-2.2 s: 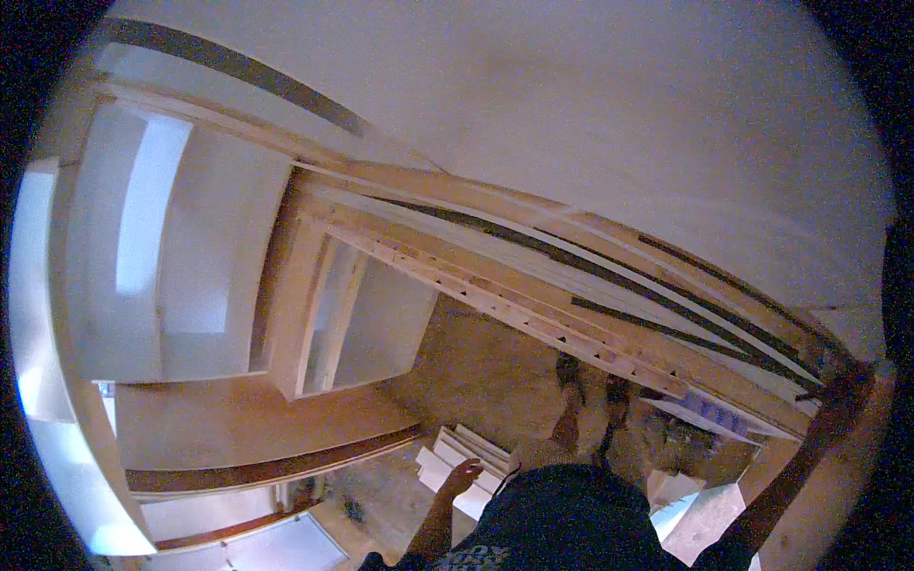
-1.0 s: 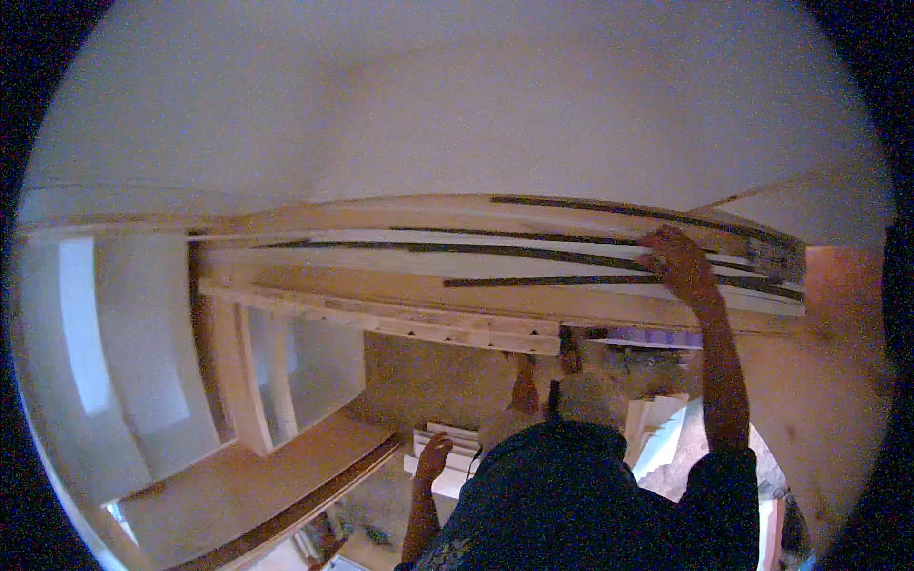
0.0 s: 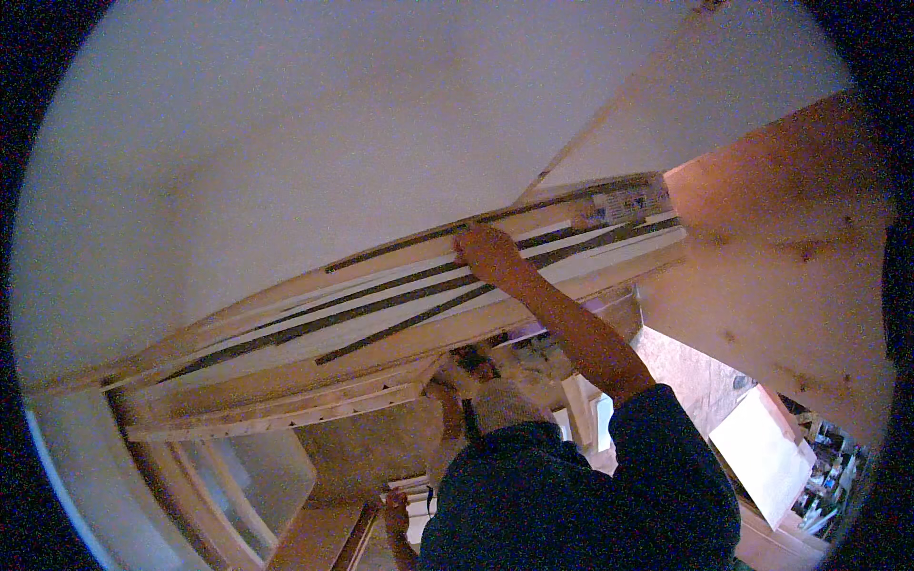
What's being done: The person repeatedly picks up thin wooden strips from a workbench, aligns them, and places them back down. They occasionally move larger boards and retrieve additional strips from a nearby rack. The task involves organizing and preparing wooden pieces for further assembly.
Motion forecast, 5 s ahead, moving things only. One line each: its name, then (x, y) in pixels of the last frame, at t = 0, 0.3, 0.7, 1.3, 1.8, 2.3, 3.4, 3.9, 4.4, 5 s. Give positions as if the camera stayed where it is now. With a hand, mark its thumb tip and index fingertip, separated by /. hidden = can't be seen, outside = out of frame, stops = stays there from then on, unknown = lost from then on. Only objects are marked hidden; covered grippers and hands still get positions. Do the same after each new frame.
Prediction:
white edging strip: (421, 267) (421, 253) (362, 240) (269, 514) (354, 551) outside (246, 566) (214, 549) (183, 504) (140, 441)
white edging strip: hidden hidden (362, 240) (269, 514) (354, 551) outside (247, 567) (214, 549) (183, 504) (140, 440)
left hand: (403, 497)/(401, 485) (411, 493)/(409, 486) (407, 479)/(400, 473) (289, 542)/(260, 514) (374, 569)/(367, 565) outside outside outside outside unknown
right hand: (462, 261)/(466, 247) (459, 242)/(459, 232) (420, 230)/(416, 218) (290, 483)/(283, 479) (306, 513)/(303, 508) (296, 538)/(296, 536) outside (234, 555)/(236, 551) (203, 526)/(207, 525) (153, 463)/(155, 460)

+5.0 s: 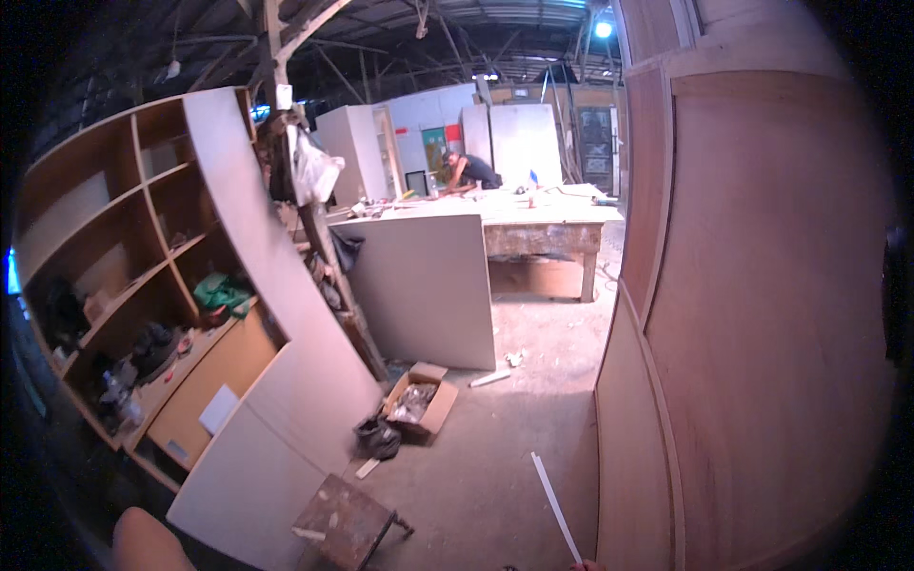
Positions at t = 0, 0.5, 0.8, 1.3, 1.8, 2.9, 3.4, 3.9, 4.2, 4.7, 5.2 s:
white edging strip: (560, 517) (562, 397) (559, 353) (557, 292) (579, 257) (567, 216) (579, 214) (584, 221) (586, 233) (585, 227) (585, 226)
white edging strip: (558, 517) (572, 433) (575, 414) (567, 352) (593, 319) (570, 279) (582, 276) (583, 279) stops
left hand: (261, 504)/(182, 369) (480, 338)/(477, 329) (517, 365)/(518, 366) (543, 337)/(543, 344) (564, 301)/(560, 313) (554, 207)/(555, 210) (554, 211)/(556, 216) (549, 220)/(547, 225) stops
right hand: (577, 558)/(571, 559) (578, 440)/(578, 445) (575, 385)/(573, 391) (574, 302)/(574, 308) (587, 269)/(586, 274) (592, 223)/(592, 224) (600, 215)/(600, 215) (601, 219)/(598, 218) (607, 217)/(607, 213) (638, 228)/(639, 232) (640, 225)/(643, 229)

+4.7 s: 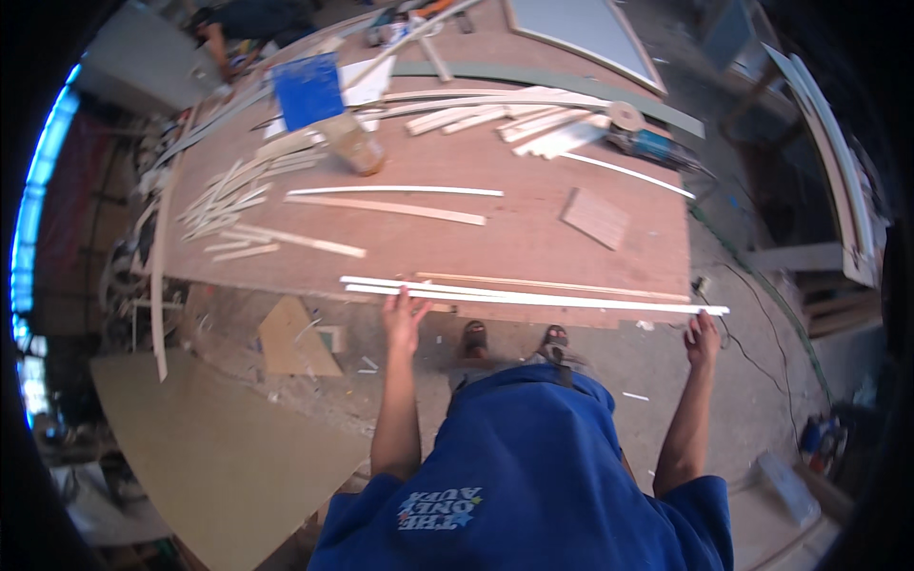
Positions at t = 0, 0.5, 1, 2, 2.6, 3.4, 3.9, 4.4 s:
white edging strip: (540, 298) (543, 291) (551, 293) (572, 296) (616, 301) (551, 293) (514, 287) (483, 285)
white edging strip: (540, 301) (543, 297) (547, 304) (567, 306) (583, 305) (540, 304) stops
left hand: (402, 286)/(405, 281) (401, 290)/(386, 284) (401, 291)/(388, 296) (395, 297)/(391, 283) (508, 303)/(507, 285) (406, 292)/(401, 276) (367, 286)/(361, 273) (399, 285)/(398, 271)
right hand: (705, 310)/(702, 308) (716, 302)/(717, 305) (721, 300)/(721, 302) (740, 315)/(739, 315) (736, 315)/(735, 317) (673, 306)/(669, 311) (679, 305)/(677, 311) (497, 300)/(498, 297)

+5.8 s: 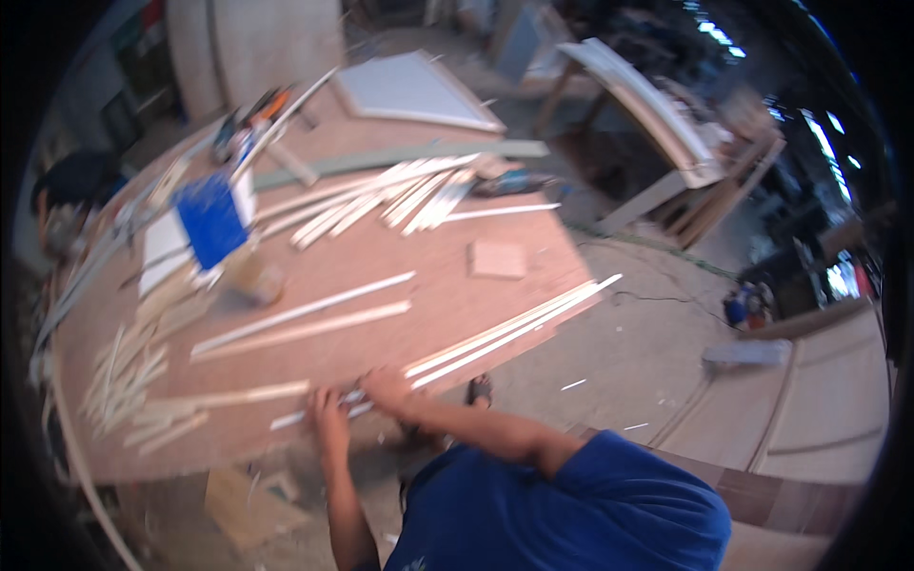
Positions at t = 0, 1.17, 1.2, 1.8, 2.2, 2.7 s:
white edging strip: (464, 357) (455, 356) (480, 341) stops
short white strip offcut: hidden (310, 406) (310, 406) (234, 424) (331, 501) hidden
left hand: (348, 405)/(342, 394) (359, 390)/(354, 379) (360, 386)/(356, 376) (250, 407)/(248, 403) (301, 489)/(282, 485) (345, 425)/(335, 410)
right hand: (373, 392)/(371, 386) (381, 385)/(375, 370) (378, 384)/(373, 367) (436, 376)/(435, 359) (527, 387)/(527, 382) (571, 317)/(573, 311)

